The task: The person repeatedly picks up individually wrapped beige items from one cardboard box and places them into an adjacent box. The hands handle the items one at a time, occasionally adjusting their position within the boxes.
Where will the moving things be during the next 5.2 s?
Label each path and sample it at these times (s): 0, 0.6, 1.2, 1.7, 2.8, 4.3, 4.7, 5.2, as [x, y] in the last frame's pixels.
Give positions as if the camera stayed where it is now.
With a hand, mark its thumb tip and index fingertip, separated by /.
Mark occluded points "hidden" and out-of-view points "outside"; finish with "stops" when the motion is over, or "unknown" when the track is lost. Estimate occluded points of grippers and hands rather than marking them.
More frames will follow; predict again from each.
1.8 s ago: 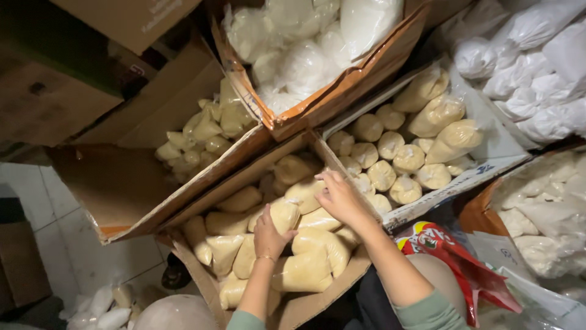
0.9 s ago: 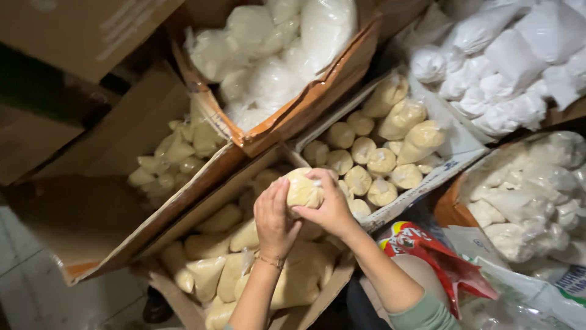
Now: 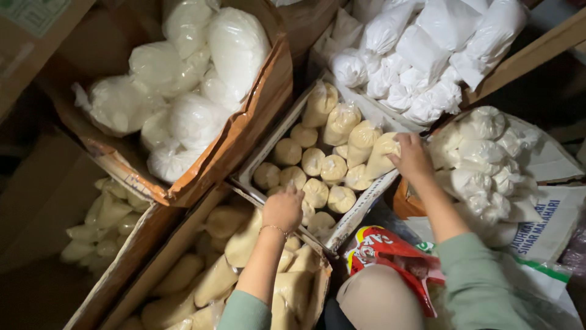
beige filled plastic bag: [245, 240] [245, 240] [245, 240] [245, 240] [248, 242] [256, 238] [236, 267] [262, 179]
left hand: [296, 204]/[299, 197] [303, 206]/[299, 192] [301, 210]/[296, 197] [301, 207]/[298, 194] [244, 247]/[234, 234] [268, 254]/[245, 234] [240, 273]/[224, 260] [263, 194]/[243, 181]
right hand: [388, 156]/[396, 137] [377, 147]/[379, 143] [339, 152]/[342, 157] [358, 178]/[359, 177] [273, 216]/[267, 210] [258, 233]/[259, 223] [256, 240]/[240, 221] [282, 188]/[270, 182]

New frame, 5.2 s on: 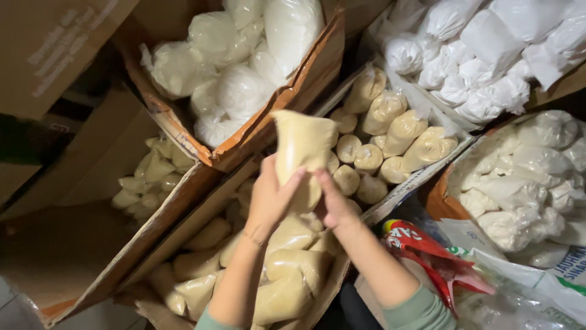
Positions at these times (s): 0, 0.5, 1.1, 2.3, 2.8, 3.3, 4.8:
beige filled plastic bag: [302, 156] [346, 145] [347, 116] [351, 108] [348, 108] stops
beige filled plastic bag: [282, 298] [282, 298] [282, 298] [282, 298] [282, 298] [282, 298] [260, 235]
left hand: [301, 170]/[283, 156] [321, 175]/[313, 170] [326, 172]/[319, 171] [326, 172]/[318, 171] [328, 168]/[321, 166] [289, 195]/[285, 177] [245, 245]/[252, 202]
right hand: [319, 169]/[306, 162] [359, 136]/[346, 139] [362, 113]/[361, 113] [357, 112]/[358, 98] [346, 119]/[357, 95] [286, 206]/[280, 188] [285, 224]/[261, 215]

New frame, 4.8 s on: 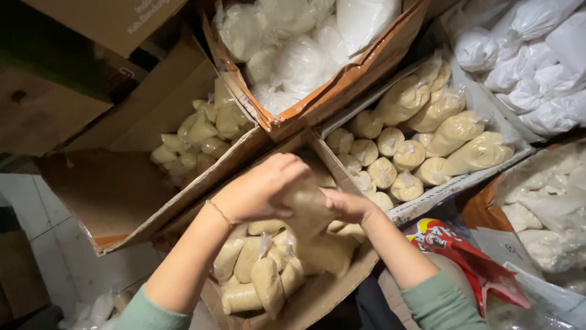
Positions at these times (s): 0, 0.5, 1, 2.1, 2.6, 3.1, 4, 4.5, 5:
beige filled plastic bag: [307, 207] [299, 193] [318, 196] [344, 169] [362, 160] [441, 136] [406, 126] [403, 134] [405, 133]
left hand: [291, 214]/[305, 174] [284, 155]/[296, 158] [308, 137]/[318, 141] [355, 201]/[327, 160] [362, 191]/[342, 140] [414, 173]/[419, 112] [361, 172]/[358, 166] [368, 174]/[363, 166] [369, 171]/[364, 162]
right hand: [326, 203]/[298, 191] [315, 223]/[302, 178] [334, 202]/[317, 174] [354, 169]/[358, 143] [350, 175]/[370, 136] [433, 151]/[458, 118] [403, 131]/[415, 111] [409, 135]/[409, 116] [395, 129]/[427, 115]

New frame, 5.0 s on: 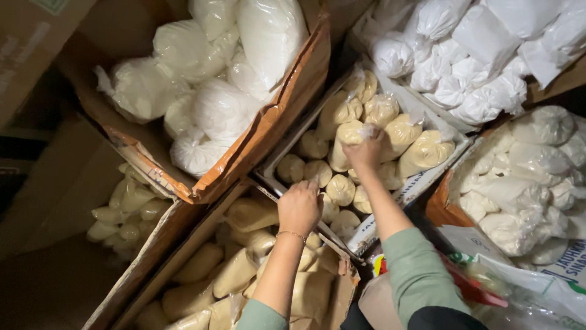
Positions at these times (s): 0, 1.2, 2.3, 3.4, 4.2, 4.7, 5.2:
small beige filled plastic bag: [235, 273] [235, 273] [235, 273] [235, 273] [235, 273] [235, 273] [241, 262]
left hand: [322, 195]/[315, 187] [322, 197]/[316, 181] [322, 193]/[317, 188] [320, 195]/[316, 192] [321, 188]/[319, 185] [288, 228]/[279, 207] [251, 271]/[233, 250]
right hand: [341, 140]/[367, 120] [335, 163]/[336, 165] [384, 116]/[375, 110] [356, 153]/[353, 129] [338, 144]/[345, 126] [287, 242]/[279, 228] [280, 258]/[274, 245]

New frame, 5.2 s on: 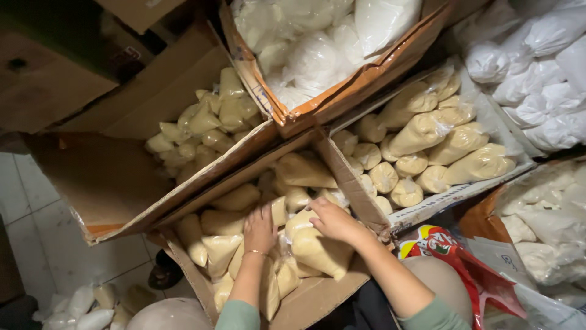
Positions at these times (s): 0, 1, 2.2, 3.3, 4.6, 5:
beige filled plastic bag: [320, 248] [318, 246] [316, 225] [286, 187] [391, 150] [448, 155]
small beige filled plastic bag: [274, 214] [285, 198] [266, 202] hidden hidden hidden
left hand: [277, 226]/[267, 202] [281, 218]/[268, 199] [319, 269]/[335, 237] [274, 204]/[278, 185] [387, 192]/[385, 176] [358, 157]/[356, 149]
right hand: [313, 220]/[309, 208] [313, 226]/[312, 215] [338, 182]/[335, 169] [311, 221]/[308, 177] [440, 178]/[420, 152] [446, 176]/[479, 152]

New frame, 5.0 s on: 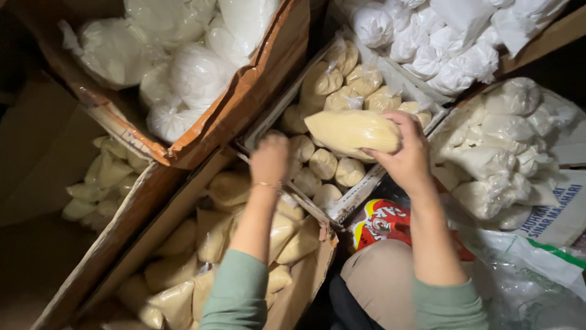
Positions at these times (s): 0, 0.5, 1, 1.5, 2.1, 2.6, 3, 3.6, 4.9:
left hand: [287, 152]/[282, 146] [267, 148]/[268, 150] [271, 149]/[270, 150] [270, 148]/[270, 148] [271, 146]/[272, 146] [271, 147]/[272, 149] [275, 144]/[275, 140] [227, 200]/[222, 210] [228, 202]/[238, 202]
right hand: [365, 149]/[385, 117] [361, 138]/[343, 133] [378, 138]/[362, 130] [354, 148]/[366, 124] [349, 134]/[363, 111] [350, 132]/[365, 109] [310, 156]/[322, 127] [267, 208]/[265, 183] [265, 204]/[256, 185]

